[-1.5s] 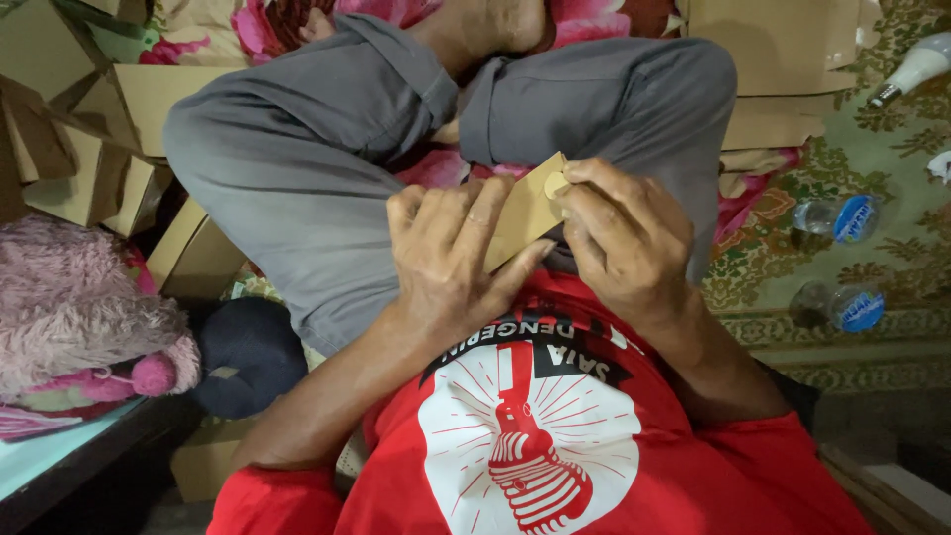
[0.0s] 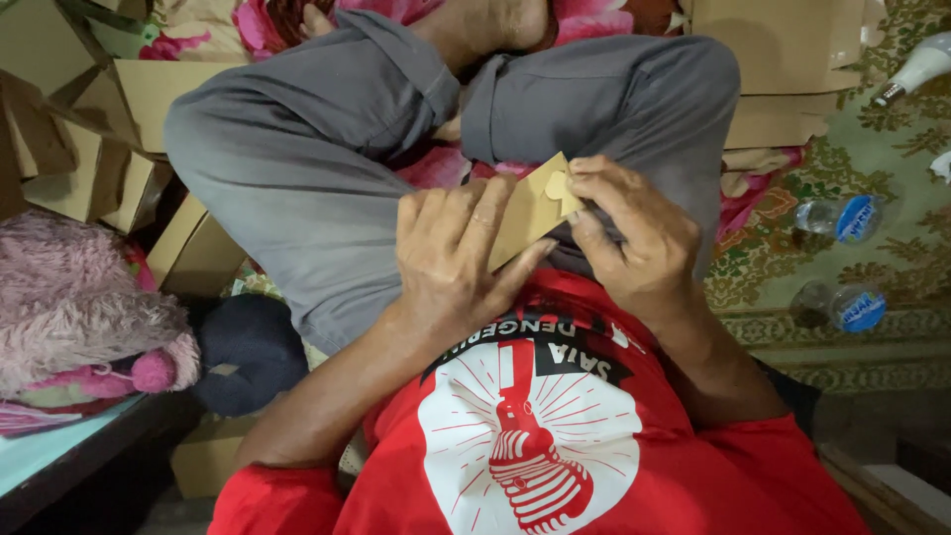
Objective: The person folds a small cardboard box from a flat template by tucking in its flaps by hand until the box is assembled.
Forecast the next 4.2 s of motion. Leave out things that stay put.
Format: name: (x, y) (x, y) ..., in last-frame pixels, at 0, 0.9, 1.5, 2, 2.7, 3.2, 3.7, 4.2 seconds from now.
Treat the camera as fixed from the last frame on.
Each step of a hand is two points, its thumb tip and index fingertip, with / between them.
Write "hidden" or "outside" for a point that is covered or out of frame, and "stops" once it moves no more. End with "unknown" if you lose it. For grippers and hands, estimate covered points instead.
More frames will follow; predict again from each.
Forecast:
small brown cardboard box: (516, 217) (517, 220) (519, 217) (527, 224) (458, 215) (466, 223) (495, 229) (498, 227)
left hand: (548, 242)/(512, 177) (547, 245)/(516, 182) (549, 248)/(515, 181) (555, 254)/(527, 190) (478, 260)/(392, 150) (438, 245)/(426, 184) (490, 255)/(466, 199) (470, 252)/(465, 196)
right hand: (570, 207)/(572, 187) (551, 222)/(553, 200) (580, 197)/(569, 171) (562, 210)/(548, 158) (500, 250)/(519, 159) (537, 231)/(535, 163) (524, 222)/(520, 184) (535, 207)/(521, 181)

